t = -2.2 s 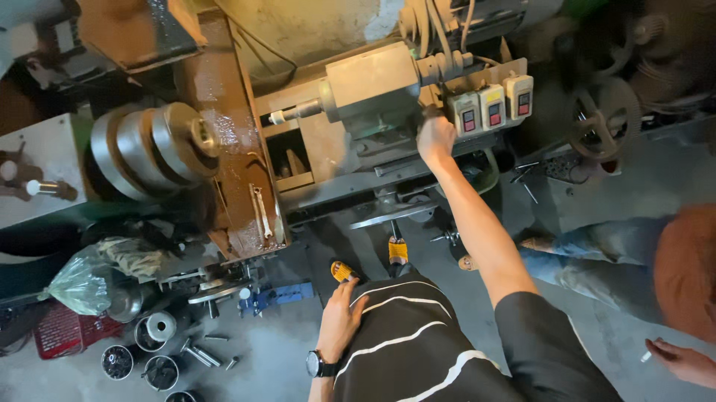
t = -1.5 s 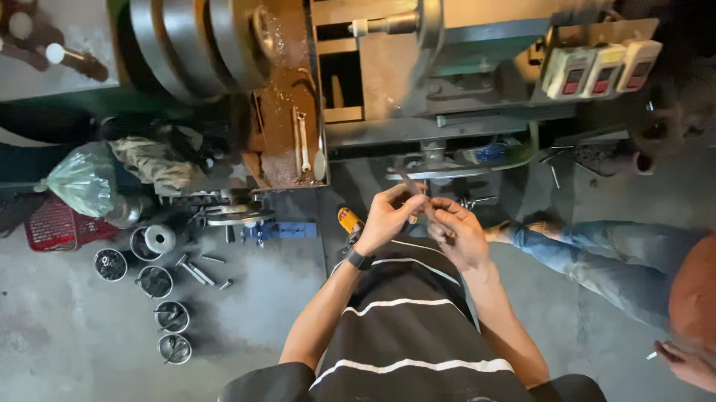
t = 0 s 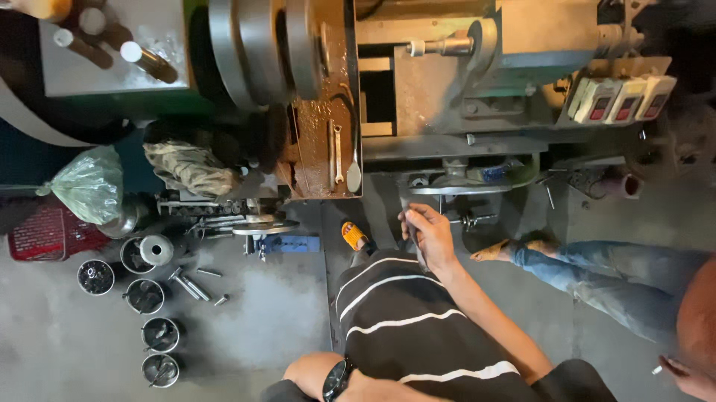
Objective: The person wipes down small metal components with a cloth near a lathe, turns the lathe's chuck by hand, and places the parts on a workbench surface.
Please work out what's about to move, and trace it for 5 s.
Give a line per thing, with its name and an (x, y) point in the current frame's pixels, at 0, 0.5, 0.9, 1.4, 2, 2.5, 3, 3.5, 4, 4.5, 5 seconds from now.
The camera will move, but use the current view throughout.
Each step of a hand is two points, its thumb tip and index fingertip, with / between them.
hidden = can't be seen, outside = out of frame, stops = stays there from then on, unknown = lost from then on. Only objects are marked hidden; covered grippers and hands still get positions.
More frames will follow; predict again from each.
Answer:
thin grey abrasive strip: (411, 227) (416, 180) (386, 116) (340, 72) (329, 82) (332, 74) (336, 68) (334, 68) (334, 70) (334, 74) (337, 67)
left hand: (406, 391)/(450, 372) (285, 255)/(303, 212) (193, 151)/(187, 120) (160, 39)/(90, 15) (172, 38)/(107, 8) (177, 31)/outside (178, 33)/(116, 5) (181, 28)/outside (187, 24)/outside (189, 24)/outside (192, 17)/outside
right hand: (409, 214)/(407, 208) (411, 161)/(407, 157) (377, 97)/(374, 95) (346, 78)/(341, 70) (331, 89)/(323, 73) (340, 80)/(312, 67) (339, 75)/(315, 69) (338, 76)/(313, 68) (338, 77)/(315, 69) (341, 80)/(315, 69) (342, 72)/(315, 65)

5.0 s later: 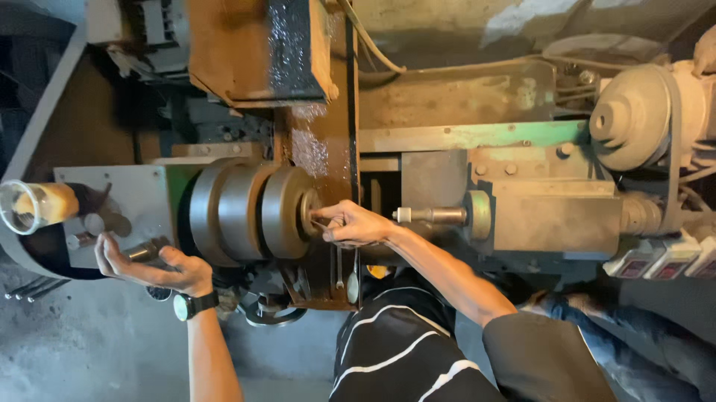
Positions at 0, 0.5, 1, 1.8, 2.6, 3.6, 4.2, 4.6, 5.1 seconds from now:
thin grey abrasive strip: (321, 224) (326, 221) stops
left hand: (161, 251)/(107, 237) (164, 240)/(103, 236) (168, 239)/(109, 236) (169, 244)/(114, 236) (169, 238)/(113, 232) stops
right hand: (323, 237)/(301, 219) (335, 236)/(312, 212) stops

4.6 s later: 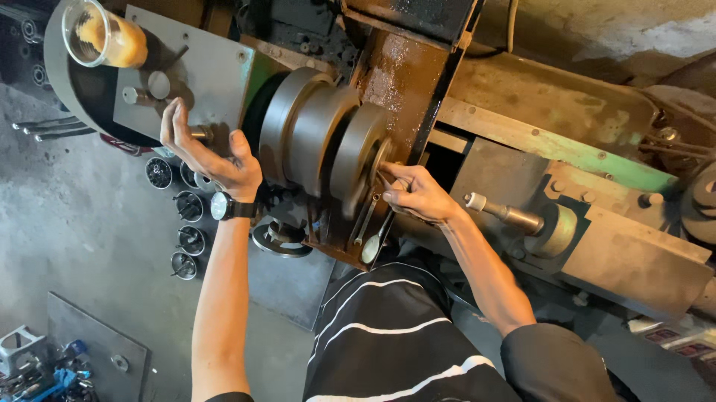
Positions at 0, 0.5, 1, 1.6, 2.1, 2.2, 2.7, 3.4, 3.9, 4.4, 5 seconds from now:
thin grey abrasive strip: (384, 181) (386, 179) (385, 179) (387, 178) (388, 187) (418, 215) hidden hidden hidden hidden hidden
small silver wrench: (366, 220) (366, 220) (366, 220) (366, 220) (366, 220) (366, 220) (366, 220) (366, 220) (366, 220) (366, 220) (353, 250)
left hand: (237, 132)/(180, 104) (235, 132)/(178, 103) (234, 130)/(179, 103) (235, 132)/(180, 103) (232, 135)/(176, 107) (228, 135)/(175, 110) (213, 177)/(166, 133) (318, 272)/(319, 254) (320, 267)/(322, 252) (307, 267)/(311, 259) (320, 99)/(321, 68)
right hand: (388, 198)/(372, 165) (388, 195)/(372, 164) (386, 195)/(371, 164) (389, 195)/(374, 162) (388, 206)/(383, 166) (413, 218)/(416, 186) (518, 289)/(521, 289) (620, 304)/(628, 302) (510, 287)/(507, 286) (387, 201)/(395, 181) (345, 253)/(345, 248)

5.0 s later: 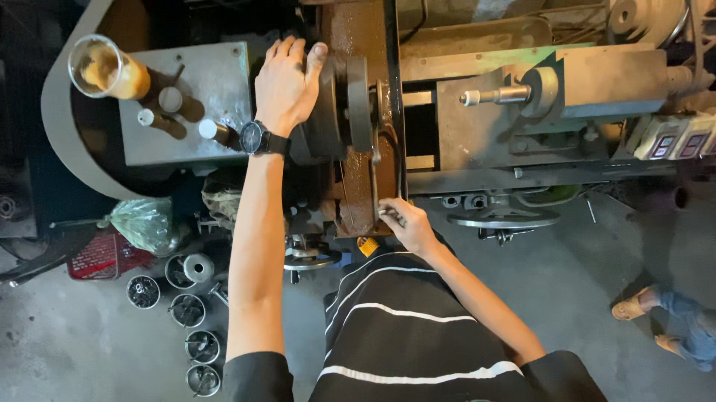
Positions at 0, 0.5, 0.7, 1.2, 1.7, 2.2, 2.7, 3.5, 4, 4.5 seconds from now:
small silver wrench: (388, 211) (410, 187) (406, 169) (392, 142) (394, 116) (411, 149) (388, 134) (385, 114) (388, 170) (387, 186)
steel lathe chuck: (327, 106) (329, 106) (329, 107) (332, 107) (341, 99) (326, 102) (318, 101) (319, 107) (310, 106) (310, 106)
left hand: (321, 51)/(305, 44) (327, 49)/(304, 46) (326, 46)/(305, 46) (311, 53)/(270, 42) (307, 59)/(289, 59) (307, 127)/(275, 109) (387, 101)/(375, 75) (390, 105)/(377, 91) stops
right hand: (382, 217)/(380, 210) (406, 190)/(409, 171) (407, 167)/(398, 149) (392, 148)/(377, 130) (391, 136)/(390, 120) (406, 165)/(403, 139) (387, 156)/(382, 131) (389, 136)/(384, 99) (384, 172)/(390, 147) (391, 115)/(387, 114)

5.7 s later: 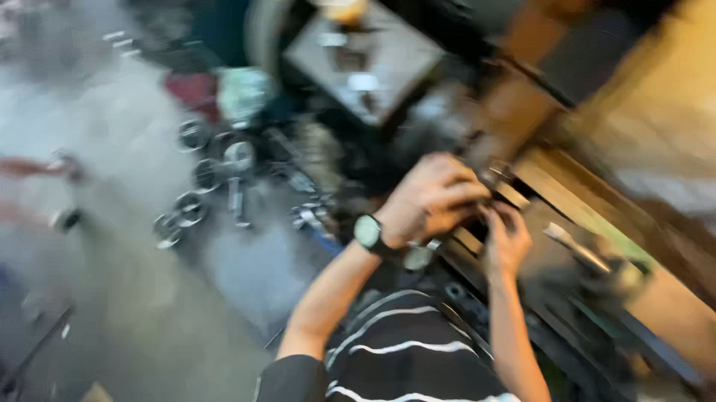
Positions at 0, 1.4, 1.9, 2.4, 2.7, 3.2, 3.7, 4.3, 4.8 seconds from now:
olive-brown cloth rag: (320, 151) (326, 155) (272, 181) (245, 401) outside (268, 358) (276, 343) outside (257, 345)
round metal ring part: (489, 188) outside outside outside outside outside outside outside outside
left hand: (478, 208)/(482, 196) outside/(339, 391) outside outside outside outside (265, 396)/(258, 398) outside outside
right hand: (488, 214)/(493, 209) (338, 185)/(346, 159) (257, 141)/(250, 115) (204, 398)/outside outside outside/(276, 401) (270, 360)/(254, 346) outside outside

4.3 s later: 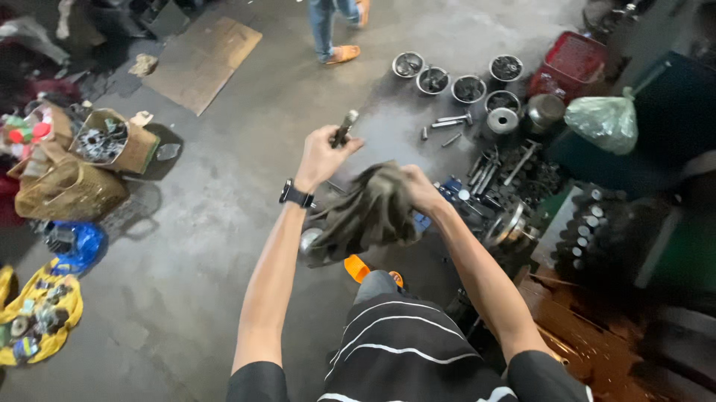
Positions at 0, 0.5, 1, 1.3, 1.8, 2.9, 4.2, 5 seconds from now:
olive-brown cloth rag: (367, 212) (428, 180) (369, 248) (382, 220) (377, 217) (382, 202) (386, 209) (432, 232)
round metal ring part: (345, 128) (372, 181) (364, 198) (353, 201) (354, 197) (361, 227) (345, 207) (326, 244)
left hand: (364, 142)/(351, 149) (373, 186)/(367, 198) (365, 198)/(364, 183) (358, 205)/(340, 222) (351, 184)/(351, 177) (363, 225)/(367, 225) (350, 217)/(350, 222) (409, 231)/(399, 217)
right hand: (378, 198)/(375, 190) (362, 203)/(362, 198) (356, 204)/(361, 202) (335, 206)/(342, 205) (351, 192)/(361, 195) (382, 182)/(383, 181) (385, 202)/(386, 208) (442, 246)/(445, 208)

